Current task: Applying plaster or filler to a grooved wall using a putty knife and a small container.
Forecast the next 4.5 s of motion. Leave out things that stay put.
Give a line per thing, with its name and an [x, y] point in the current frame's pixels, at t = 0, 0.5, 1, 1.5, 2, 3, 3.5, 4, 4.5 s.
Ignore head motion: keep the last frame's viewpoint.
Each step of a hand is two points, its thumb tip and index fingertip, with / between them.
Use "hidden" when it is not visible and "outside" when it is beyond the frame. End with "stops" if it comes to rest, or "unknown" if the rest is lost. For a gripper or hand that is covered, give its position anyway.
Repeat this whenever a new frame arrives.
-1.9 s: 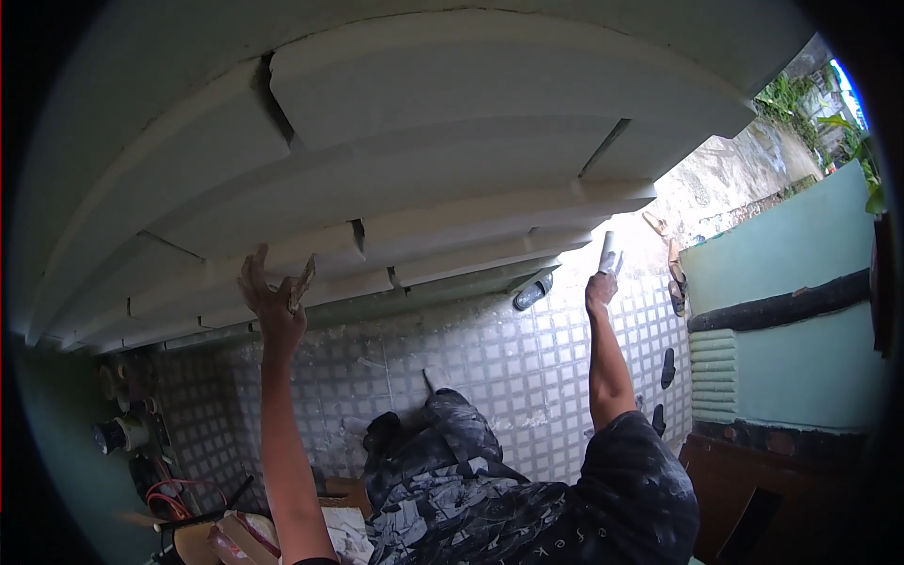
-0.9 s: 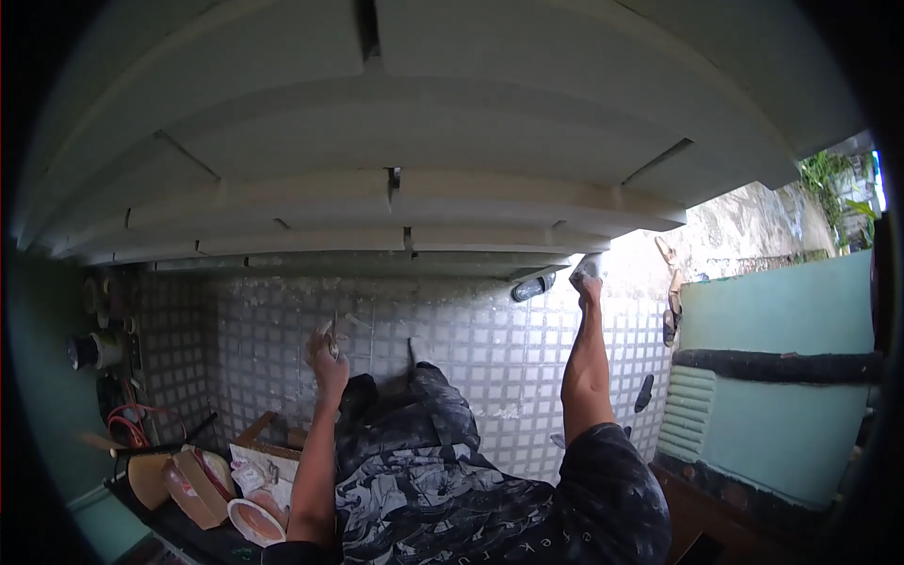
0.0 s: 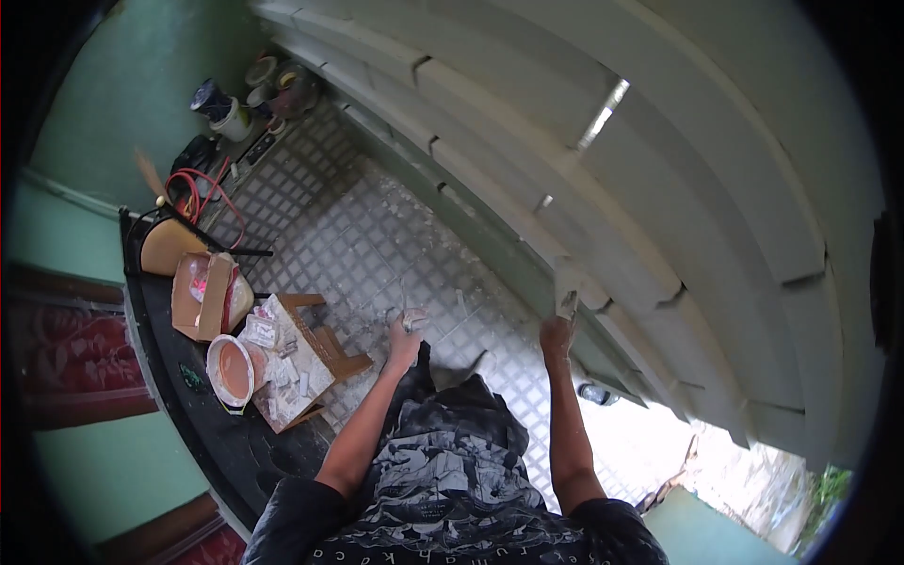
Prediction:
plaster-stained white cylindrical container: [566, 288] [529, 235] [341, 212] [355, 175] [368, 174] [344, 174] [383, 160] [412, 165] [427, 177]
metal putty knife: [408, 311] [322, 299] [306, 221] [322, 190] [326, 160] [295, 157] [310, 159] [338, 151] [355, 178]
left hand: [418, 334]/[422, 316] [343, 318]/[343, 302] [318, 237]/[324, 231] [334, 201]/[337, 190] [324, 175]/[342, 178] [322, 172]/[313, 159] [341, 159]/[333, 134] [382, 170]/[374, 135] [392, 191]/[397, 154]
right hand: [545, 325]/[551, 314] [507, 260]/[516, 260] [335, 230]/[347, 214] [340, 184]/[357, 171] [350, 197]/[369, 162] [357, 175]/[374, 149] [382, 180]/[407, 146] [386, 209]/[422, 170] [395, 196]/[415, 170]

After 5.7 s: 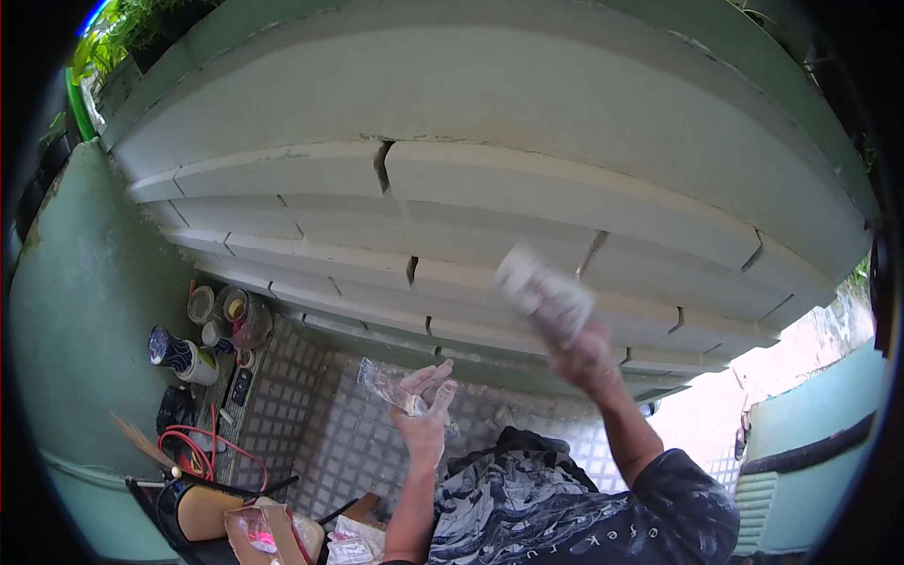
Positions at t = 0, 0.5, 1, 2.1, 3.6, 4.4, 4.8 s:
plaster-stained white cylindrical container: [544, 295] [474, 156] [472, 133] [457, 180] [746, 237] [775, 290] [804, 296]
metal putty knife: [391, 388] [393, 396] [356, 435] [384, 469] [431, 448] [598, 368] [696, 316]
left hand: [451, 385]/[430, 371] [449, 396]/[430, 383] [397, 428]/[385, 420] [357, 450]/[368, 453] [421, 429]/[425, 431] [610, 359]/[606, 351] [691, 277]/[696, 288]
right hand: [551, 334]/[529, 309] [460, 208]/[450, 183] [478, 194]/[466, 190] [468, 221]/[461, 219] [732, 285]/[731, 270] [783, 308]/[783, 297] [803, 316]/[801, 317]

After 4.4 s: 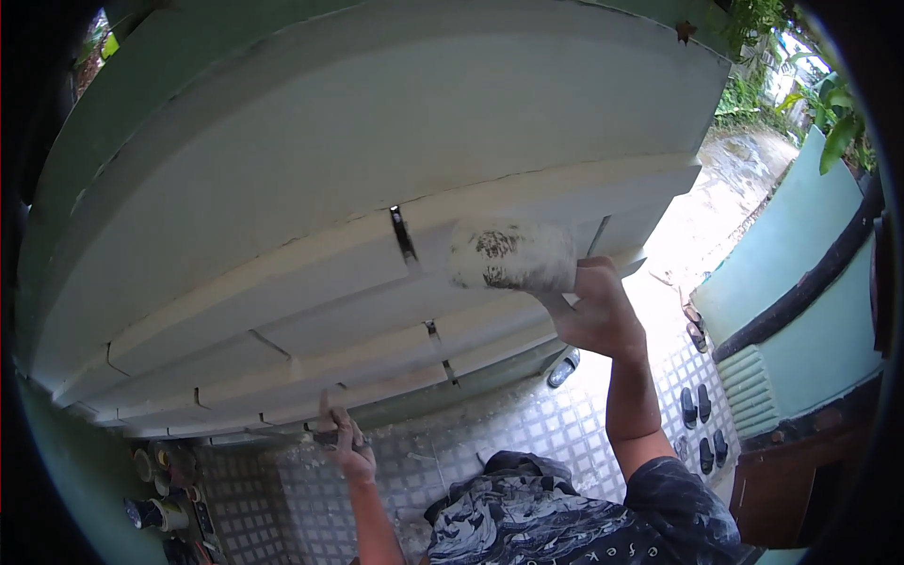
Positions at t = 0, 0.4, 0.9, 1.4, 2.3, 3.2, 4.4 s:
plaster-stained white cylindrical container: [513, 256] [606, 220] [655, 183] [725, 178] [604, 251] [361, 439] [267, 373]
metal putty knife: [332, 439] [372, 366] [375, 333] [368, 336] [378, 333] [330, 460] [274, 497]
left hand: [347, 423]/[334, 420] [341, 325]/[347, 338] [364, 299]/[344, 313] [351, 300]/[341, 311] [368, 307]/[346, 324] [361, 461]/[358, 463] [298, 501]/[294, 496]
right hand: [550, 272]/[538, 257] [616, 254]/[614, 255] [662, 220]/[658, 219] [712, 204]/[711, 185] [605, 261]/[602, 230] [380, 446]/[368, 409] [271, 375]/[270, 356]

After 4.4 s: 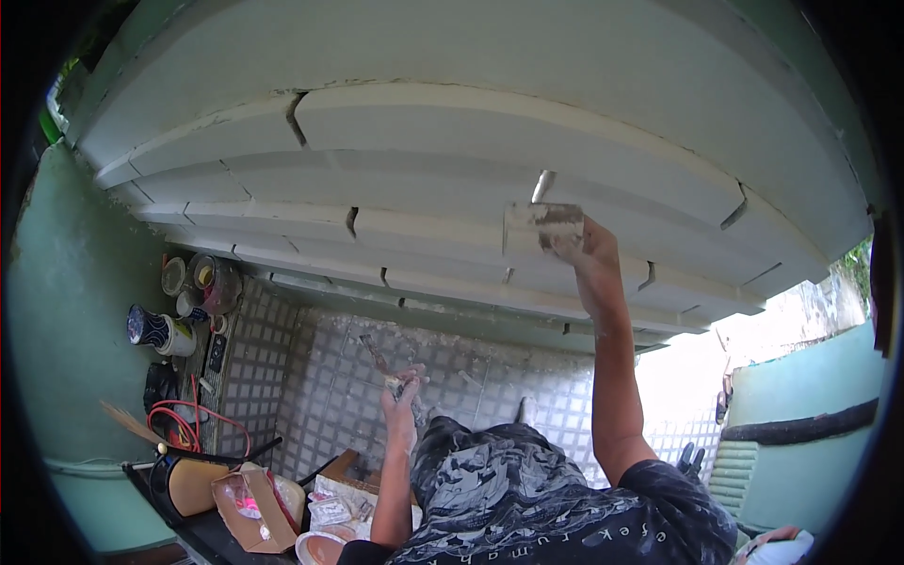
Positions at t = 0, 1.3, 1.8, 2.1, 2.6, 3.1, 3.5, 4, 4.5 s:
plaster-stained white cylindrical container: [544, 233] [650, 266] [715, 249] [758, 245] [633, 310] [605, 336] [611, 331] [644, 253] [627, 249]
metal putty knife: [384, 370] [437, 371] [442, 360] [466, 349] [543, 352] [569, 356] [572, 344] [488, 373] [471, 375]
left hand: [415, 383]/[411, 376] [469, 386]/[465, 380] [466, 375]/[464, 369] [491, 373]/[487, 366] [584, 350]/[574, 330] [591, 362]/[578, 361] [591, 359]/[580, 352] [518, 383]/[515, 374] [504, 386]/[502, 378]
right hand: [559, 237]/[553, 218] [675, 297]/[669, 292] [714, 290]/[708, 277] [737, 287]/[734, 276] [643, 334]/[640, 312] [608, 360]/[613, 321] [620, 342]/[614, 325] [648, 268]/[654, 242] [638, 257]/[636, 241]

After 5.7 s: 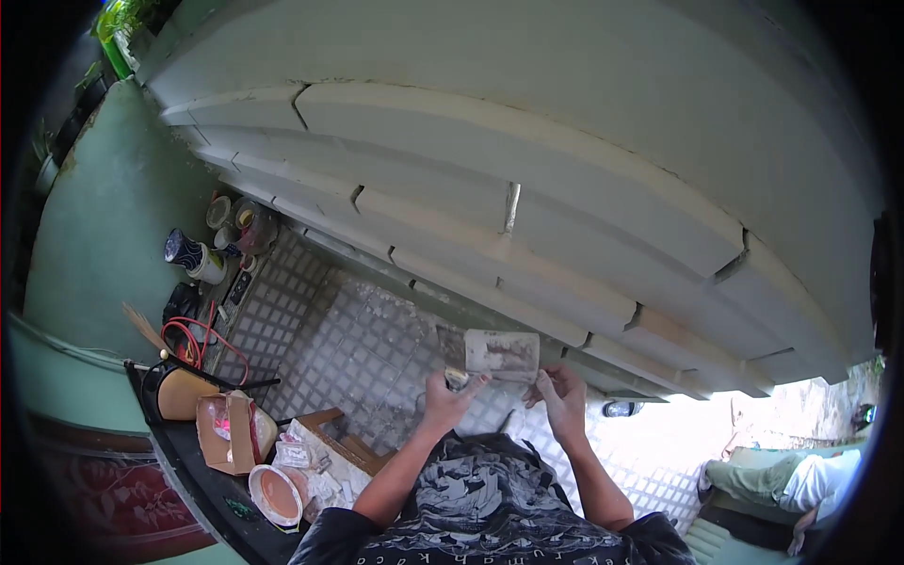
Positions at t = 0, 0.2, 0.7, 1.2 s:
plaster-stained white cylindrical container: [503, 355] [520, 384] [536, 393] [587, 385]
metal putty knife: [452, 357] [484, 419] [503, 396] [375, 330]
left hand: [479, 376]/[471, 370] [480, 404]/[483, 391] [497, 408]/[493, 387] [397, 350]/[399, 345]
right hand: [541, 375]/[536, 373] [542, 383]/[537, 373] [516, 414]/[518, 384] [569, 383]/[584, 372]

